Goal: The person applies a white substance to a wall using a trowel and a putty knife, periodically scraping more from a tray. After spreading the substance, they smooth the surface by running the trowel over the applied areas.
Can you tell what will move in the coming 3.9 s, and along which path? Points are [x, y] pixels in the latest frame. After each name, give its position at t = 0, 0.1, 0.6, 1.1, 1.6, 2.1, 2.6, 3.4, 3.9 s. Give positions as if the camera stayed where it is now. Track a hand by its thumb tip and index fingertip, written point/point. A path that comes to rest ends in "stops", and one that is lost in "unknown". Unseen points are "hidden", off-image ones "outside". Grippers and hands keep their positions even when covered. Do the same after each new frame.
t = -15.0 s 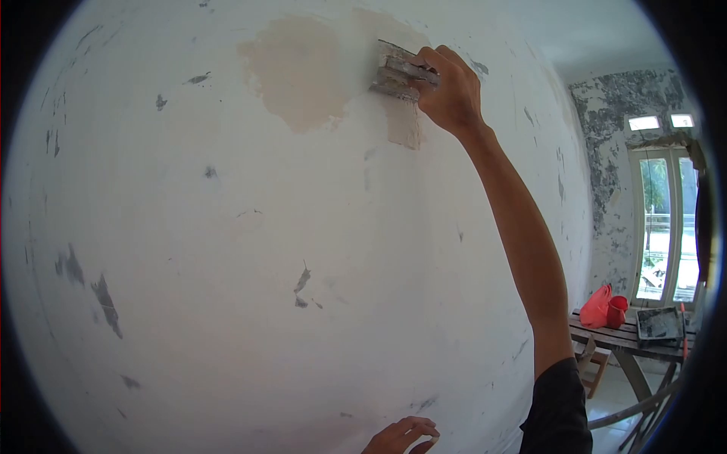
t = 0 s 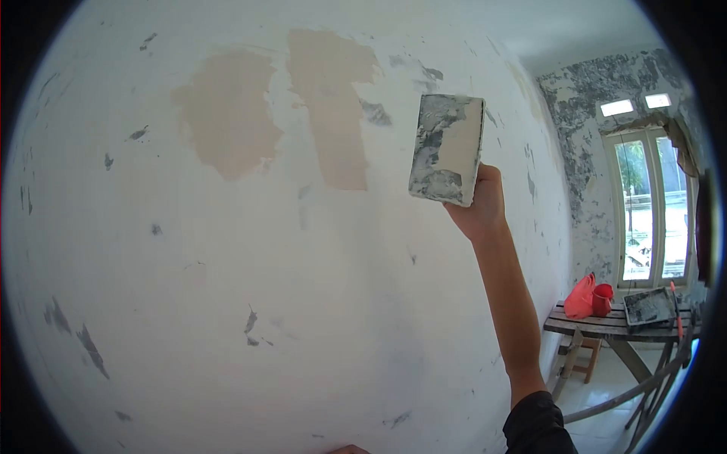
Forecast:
rectangular plastering trowel: [446, 149] [470, 255] outside [565, 416] [588, 376] [586, 398] outside hidden outside
dark-handled putty knife: hidden hidden [646, 312] [652, 302] [645, 290] [647, 289] [663, 349] hidden outside
left hand: outside outside outside [562, 421]/[563, 415] [589, 381]/[586, 374] [595, 401]/[580, 399] outside unknown
right hand: [460, 163]/[436, 143] [484, 259]/[457, 242] outside [654, 309]/[654, 307] [652, 303]/[652, 296] [628, 361]/[620, 356] [610, 429]/[602, 424] unknown

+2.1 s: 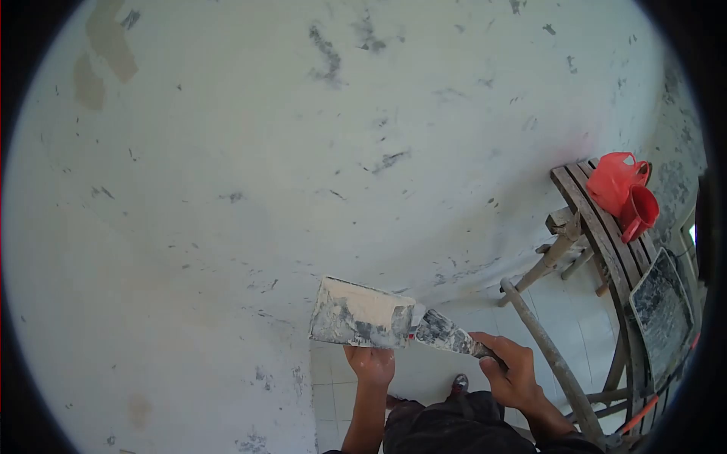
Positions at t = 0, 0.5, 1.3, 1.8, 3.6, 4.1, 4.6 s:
rectangular plastering trowel: [361, 316] [279, 359] [242, 365] [227, 334] hidden [136, 205] [101, 36]
dark-handled putty knife: [452, 337] [192, 385] [143, 380] [140, 323] hidden outside outside
left hand: [361, 333]/[354, 306] [286, 374]/[271, 357] [244, 376]/[236, 359] [227, 344]/[219, 328] unknown
right hand: [482, 361]/[476, 336] [334, 387]/[321, 365] [266, 388]/[256, 371] [244, 340]/[230, 322] unknown

